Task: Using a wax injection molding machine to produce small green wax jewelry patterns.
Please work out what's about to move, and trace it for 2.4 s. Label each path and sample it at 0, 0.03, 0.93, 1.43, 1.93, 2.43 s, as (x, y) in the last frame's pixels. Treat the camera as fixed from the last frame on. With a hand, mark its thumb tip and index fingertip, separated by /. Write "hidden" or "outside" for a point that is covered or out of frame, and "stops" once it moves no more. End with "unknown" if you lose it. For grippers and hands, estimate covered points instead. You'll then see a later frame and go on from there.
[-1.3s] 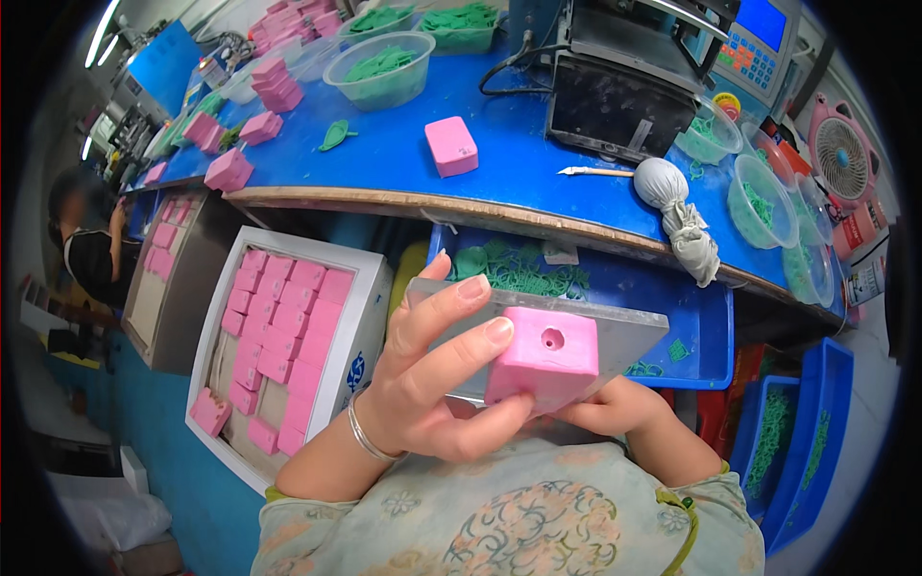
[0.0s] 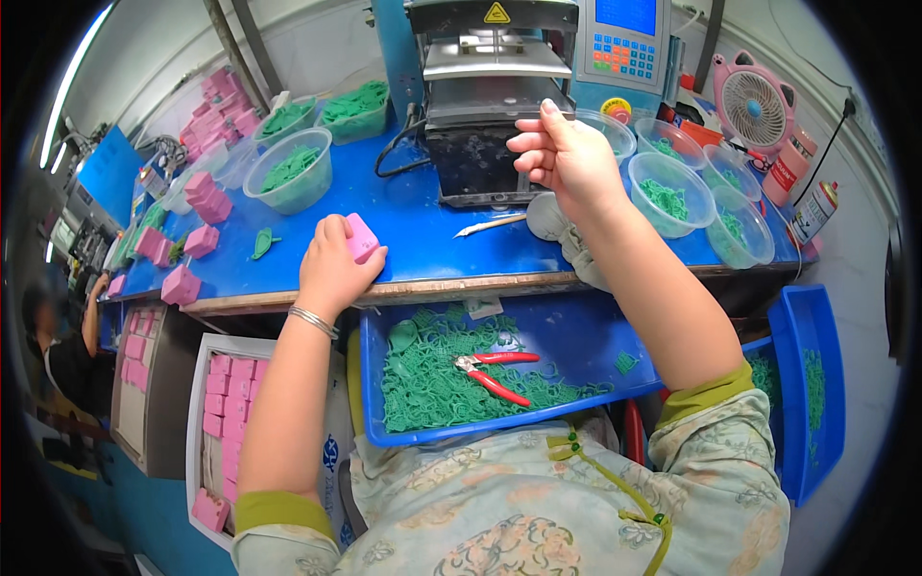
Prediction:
pink rubber mold block: (357, 239) (359, 240) (368, 310) (252, 486) (255, 475) (255, 475)
pink rubber mold block: (254, 522) (254, 522) (254, 522) (260, 524) (264, 526) (270, 461)
left hand: (378, 250)/(343, 234) (378, 251)/(343, 234) (405, 328)/(342, 286) (277, 485)/(236, 475) (270, 518)/(252, 511) (304, 473)/(267, 434)
right hand: (547, 105)/(523, 127) (545, 106)/(522, 128) (553, 98)/(524, 121) (488, 294)/(493, 309) (460, 374)/(463, 379) (423, 456)/(405, 426)

